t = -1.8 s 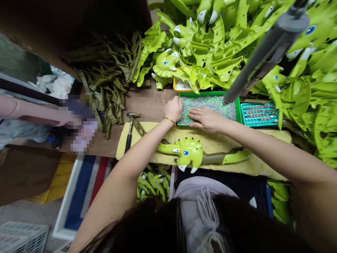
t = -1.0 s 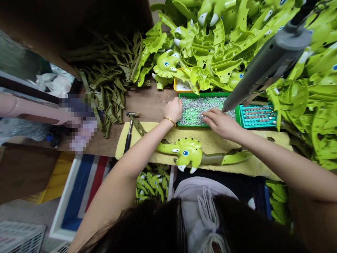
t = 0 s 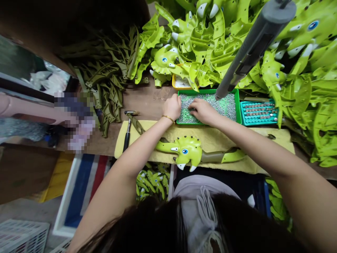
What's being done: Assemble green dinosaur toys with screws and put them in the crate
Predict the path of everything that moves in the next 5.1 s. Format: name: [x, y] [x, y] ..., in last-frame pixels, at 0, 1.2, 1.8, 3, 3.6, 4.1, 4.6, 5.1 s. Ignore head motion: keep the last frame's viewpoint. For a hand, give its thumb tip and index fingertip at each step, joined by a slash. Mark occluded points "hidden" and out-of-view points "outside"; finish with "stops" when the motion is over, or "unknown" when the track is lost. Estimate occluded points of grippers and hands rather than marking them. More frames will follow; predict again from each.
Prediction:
left hand: [179, 96]/[178, 101] [179, 96]/[178, 101] [179, 97]/[179, 102] [178, 97]/[178, 101] [179, 97]/[178, 102] [179, 97]/[179, 102] [178, 97]/[178, 102] [215, 137]/[214, 137]
right hand: [184, 116]/[182, 114] [194, 119]/[192, 121] [201, 118]/[202, 121] [223, 117]/[220, 117] [208, 117]/[212, 109] [214, 119]/[212, 116] [215, 120]/[213, 121] [232, 138]/[231, 138]

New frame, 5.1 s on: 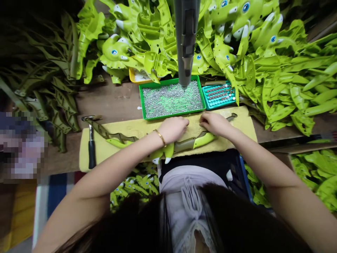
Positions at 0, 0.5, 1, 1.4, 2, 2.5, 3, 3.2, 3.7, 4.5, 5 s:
green screw tray: [172, 98] [172, 98] [173, 98] [174, 98] [174, 97] [171, 100] [166, 93] [165, 92] [172, 102] [168, 96] [168, 96]
gray electric screwdriver: [186, 34] [186, 34] [186, 34] [186, 34] [186, 34] [223, 29] [66, 5] [77, 15] [111, 32] [162, 55] [231, 59]
green dinosaur bow toy: [163, 146] [163, 146] [163, 146] [163, 146] [163, 146] [163, 146] [163, 146] [163, 146] [163, 146] [163, 146] [153, 135]
left hand: [185, 126]/[185, 127] [175, 112]/[175, 111] [147, 104]/[148, 99] [144, 107]/[148, 99] [174, 95]/[165, 80] [215, 78]/[213, 61] [116, 65]/[105, 48] [123, 73]/[113, 55] [143, 78]/[135, 63] [177, 113]/[169, 97] [192, 135]/[196, 126]
right hand: [201, 124]/[201, 124] [192, 103]/[189, 102] [182, 106]/[180, 108] [162, 121]/[162, 113] [178, 117]/[178, 115] [177, 114]/[178, 115] [173, 95]/[174, 94] [172, 94]/[174, 93] [176, 117]/[177, 117] [166, 57]/[152, 42] [197, 80]/[199, 76]

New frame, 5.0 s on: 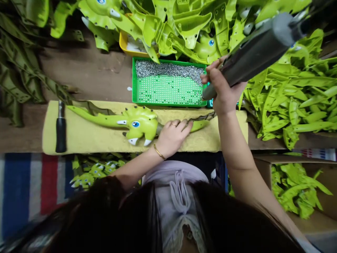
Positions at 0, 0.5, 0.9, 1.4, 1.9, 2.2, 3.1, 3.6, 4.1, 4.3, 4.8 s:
gray electric screwdriver: [252, 56] [242, 75] [241, 74] [279, 135] [243, 121] [243, 73] [208, 149] [198, 131] [234, 72] [231, 73] [259, 98]
green dinosaur bow toy: [142, 124] [141, 122] [141, 121] [140, 122] [141, 122] [145, 122] [146, 119] [147, 120] [147, 121] [149, 121] [151, 120]
left hand: [187, 132]/[193, 123] [189, 131]/[192, 122] [189, 132]/[192, 123] [186, 132]/[187, 126] [187, 132]/[188, 125] [183, 131]/[186, 126] [179, 131]/[177, 126] [179, 131]/[177, 125] [180, 132]/[178, 125] [183, 132]/[180, 125] [185, 132]/[182, 124]
right hand: [210, 72]/[212, 67] [210, 78]/[211, 75] [207, 79]/[209, 79] [238, 122]/[250, 113] [224, 112]/[233, 99] [218, 74]/[222, 66] [205, 135]/[219, 116] [201, 121]/[211, 107] [211, 76]/[222, 60] [207, 78]/[214, 68] [223, 99]/[233, 78]

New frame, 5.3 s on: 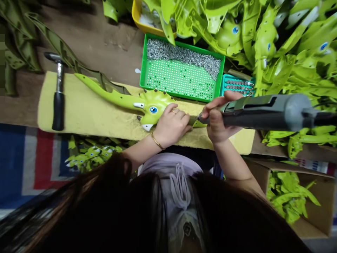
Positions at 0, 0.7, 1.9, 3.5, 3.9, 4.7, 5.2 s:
gray electric screwdriver: [279, 79] [257, 63] hidden hidden [247, 49] [183, 134] [188, 134]
green dinosaur bow toy: [157, 108] [158, 108] [165, 110] [170, 111] [172, 110] stops
left hand: [192, 125]/[188, 119] [150, 119]/[143, 116] [158, 117]/[149, 117] [162, 118]/[155, 118] [165, 118]/[158, 118] [170, 132]/[158, 118] [170, 131]/[159, 120]

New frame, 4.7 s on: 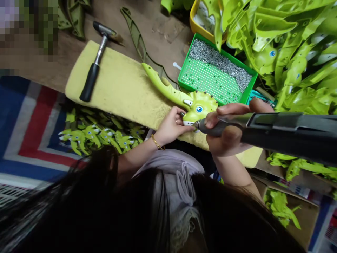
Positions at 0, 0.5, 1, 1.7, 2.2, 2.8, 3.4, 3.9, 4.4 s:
gray electric screwdriver: [276, 132] [268, 136] [270, 80] [284, 91] [247, 92] [261, 69] [275, 85] [286, 68] [262, 56]
green dinosaur bow toy: [202, 110] [202, 110] [200, 113] [199, 111] [197, 112] [200, 111] [207, 121] stops
left hand: [194, 130]/[185, 115] [194, 129]/[185, 116] [192, 131]/[187, 119] [192, 126]/[188, 115] [191, 127]/[187, 116] [169, 85]/[158, 81] [180, 97]/[170, 92] [180, 99]/[170, 93] [169, 87]/[161, 82]
right hand: [223, 135]/[253, 106] [215, 133]/[241, 98] [251, 71]/[269, 59] [244, 94]/[278, 54] [193, 92]/[202, 68] [235, 63]/[237, 53] [218, 83]/[248, 36] [236, 59]/[258, 27] [227, 51]/[227, 41]

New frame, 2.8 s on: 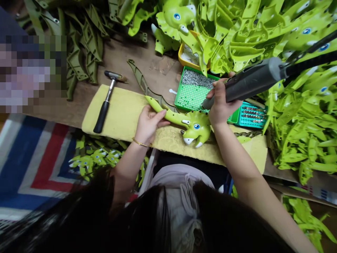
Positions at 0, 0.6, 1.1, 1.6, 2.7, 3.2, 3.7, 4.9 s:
gray electric screwdriver: [246, 83] [262, 98] [269, 82] [246, 74] hidden [256, 59] [249, 72] [249, 72]
green dinosaur bow toy: [199, 127] [206, 135] [207, 134] [207, 135] [196, 136] [206, 136] [155, 150] [119, 101]
left hand: [168, 110]/[159, 106] [179, 119]/[170, 114] [179, 121]/[169, 115] [168, 111]/[161, 107] [169, 113]/[161, 113] [180, 134]/[187, 120] [119, 149]/[130, 142] [124, 134]/[122, 125]
right hand: [220, 88]/[220, 79] [204, 116]/[220, 83] [217, 93]/[229, 68] [211, 82]/[210, 72] unknown

